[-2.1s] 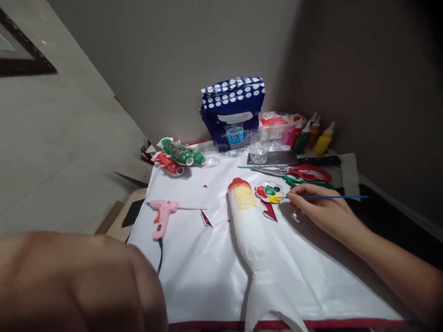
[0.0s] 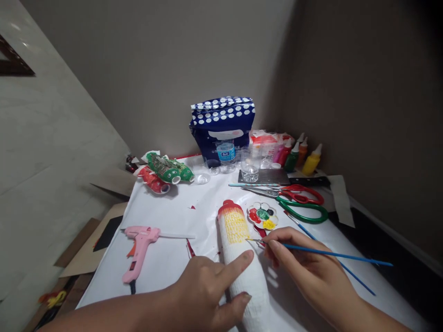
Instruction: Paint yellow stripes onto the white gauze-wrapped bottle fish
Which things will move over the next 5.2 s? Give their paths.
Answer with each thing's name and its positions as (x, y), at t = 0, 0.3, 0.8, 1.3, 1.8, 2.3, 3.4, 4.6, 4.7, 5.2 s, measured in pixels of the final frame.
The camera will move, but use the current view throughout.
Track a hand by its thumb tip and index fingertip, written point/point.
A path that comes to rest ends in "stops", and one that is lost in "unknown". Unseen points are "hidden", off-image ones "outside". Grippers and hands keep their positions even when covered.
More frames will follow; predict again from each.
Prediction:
long blue paintbrush with yellow tip: (317, 252) (319, 251) (319, 250) (316, 249) (322, 221) (305, 225) (318, 253) (310, 226) (307, 226) (331, 239)
right hand: (270, 240)/(266, 250) (271, 239)/(267, 251) (271, 239)/(269, 252) (270, 240)/(267, 251) (282, 216)/(284, 226) (275, 222)/(275, 229) (270, 243)/(266, 251) (276, 221)/(276, 229) (275, 223)/(275, 229) (280, 227)/(279, 237)

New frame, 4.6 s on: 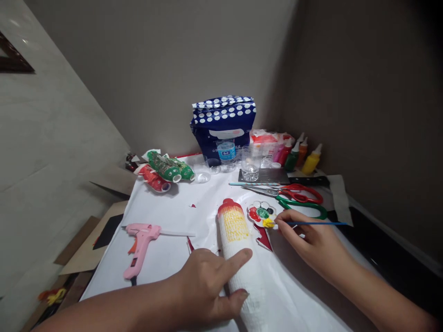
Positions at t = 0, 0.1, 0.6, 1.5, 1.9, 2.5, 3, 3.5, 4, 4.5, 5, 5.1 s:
long blue paintbrush with yellow tip: (309, 223) (306, 223) (329, 235) (315, 246) (315, 247) (314, 246) (333, 228) (304, 217) (311, 225) (316, 242) stops
right hand: (276, 219)/(275, 227) (275, 220)/(274, 227) (279, 224)/(278, 234) (271, 239)/(267, 248) (270, 237)/(267, 248) (270, 238)/(266, 249) (285, 218)/(283, 231) (278, 217)/(277, 224) (276, 220)/(274, 225) (270, 236)/(268, 243) stops

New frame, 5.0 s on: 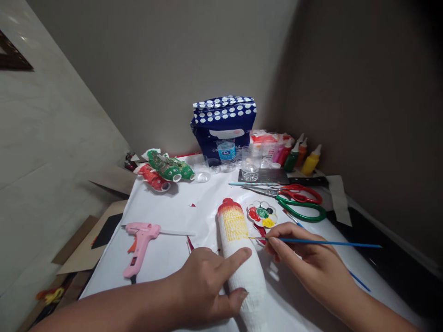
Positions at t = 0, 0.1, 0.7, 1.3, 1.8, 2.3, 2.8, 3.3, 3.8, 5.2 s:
white gauze-wrapped bottle fish with red head: (244, 270) (245, 270) (245, 270) (245, 271) (245, 273) (247, 279) (247, 279) (246, 277) (241, 277) (219, 259)
long blue paintbrush with yellow tip: (313, 242) (313, 242) (312, 242) (312, 241) (317, 217) (302, 223) (306, 223) (318, 270) (269, 290) (316, 209)
left hand: (242, 291)/(249, 252) (243, 291)/(249, 251) (243, 290)/(248, 250) (244, 290)/(249, 252) (240, 292)/(247, 257) (234, 291)/(245, 271) (232, 291)/(240, 274) (233, 305)/(242, 280) (223, 285)/(226, 281) (218, 250)/(233, 233)
right hand: (269, 236)/(267, 244) (269, 236)/(268, 244) (269, 236)/(268, 243) (269, 237)/(268, 245) (282, 215)/(282, 222) (275, 222)/(274, 226) (276, 221)/(276, 227) (283, 233)/(270, 231) (247, 286)/(256, 266) (280, 208)/(282, 218)

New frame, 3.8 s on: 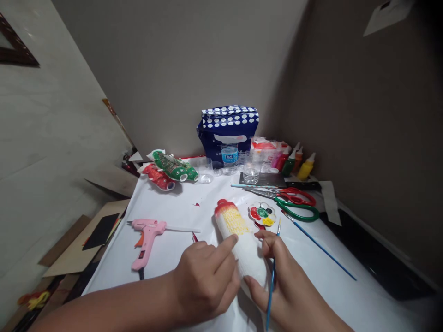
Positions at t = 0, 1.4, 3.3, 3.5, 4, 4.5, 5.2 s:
white gauze-wrapped bottle fish with red head: (248, 263) (229, 248) (234, 254) stops
long blue paintbrush with yellow tip: (273, 275) (312, 207) (323, 243) (310, 247) stops
left hand: (235, 267)/(236, 265) (228, 239)/(239, 227) (225, 279)/(251, 263) (226, 276)/(251, 262) (227, 274)/(251, 263) (226, 274)/(250, 260) (223, 279)/(247, 261)
right hand: (253, 273)/(261, 255) (281, 205)/(282, 215) (286, 240)/(283, 233) (279, 239)/(272, 239) (276, 234)/(269, 236) (274, 235)/(266, 237) (272, 237)/(265, 238)

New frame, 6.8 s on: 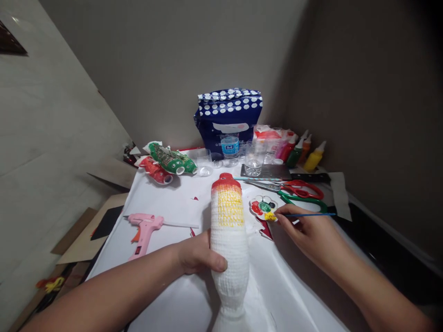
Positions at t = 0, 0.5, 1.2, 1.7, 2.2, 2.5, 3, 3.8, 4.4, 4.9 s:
long blue paintbrush with yellow tip: (302, 215) (335, 267) (325, 260) (327, 263) (328, 263) (327, 261) (328, 263) (321, 213) (304, 215) (355, 251)
left hand: (223, 270)/(248, 255) (223, 274)/(245, 259) (226, 277)/(244, 262) (228, 277)/(244, 262) (229, 277)/(252, 258) (229, 279)/(248, 261) (229, 279)/(246, 262) (226, 277)/(247, 261) (225, 279)/(246, 261) (227, 281)/(246, 261)
right hand: (276, 213)/(274, 218) (280, 242)/(272, 241) (276, 243)/(269, 244) (273, 244)/(267, 244) (275, 244)/(268, 245) (277, 242)/(269, 243) (275, 245)/(267, 245) (287, 210)/(284, 214) (277, 214)/(276, 219) (283, 227)/(277, 227)

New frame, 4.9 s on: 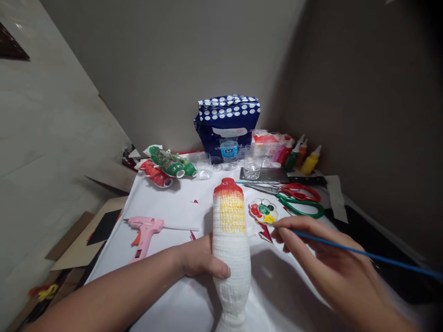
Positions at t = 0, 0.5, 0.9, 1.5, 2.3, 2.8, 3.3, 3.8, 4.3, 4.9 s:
long blue paintbrush with yellow tip: (349, 249) (322, 266) (321, 265) (323, 267) (325, 268) (346, 244) (307, 210) (303, 212) (337, 261) (317, 266)
right hand: (281, 227)/(276, 227) (271, 246)/(263, 245) (272, 247)/(265, 245) (271, 248)/(265, 249) (272, 246)/(264, 248) (294, 227)/(288, 228) (278, 210)/(280, 217) (276, 213)/(275, 218) (288, 241)/(282, 239) (269, 248)/(262, 249)

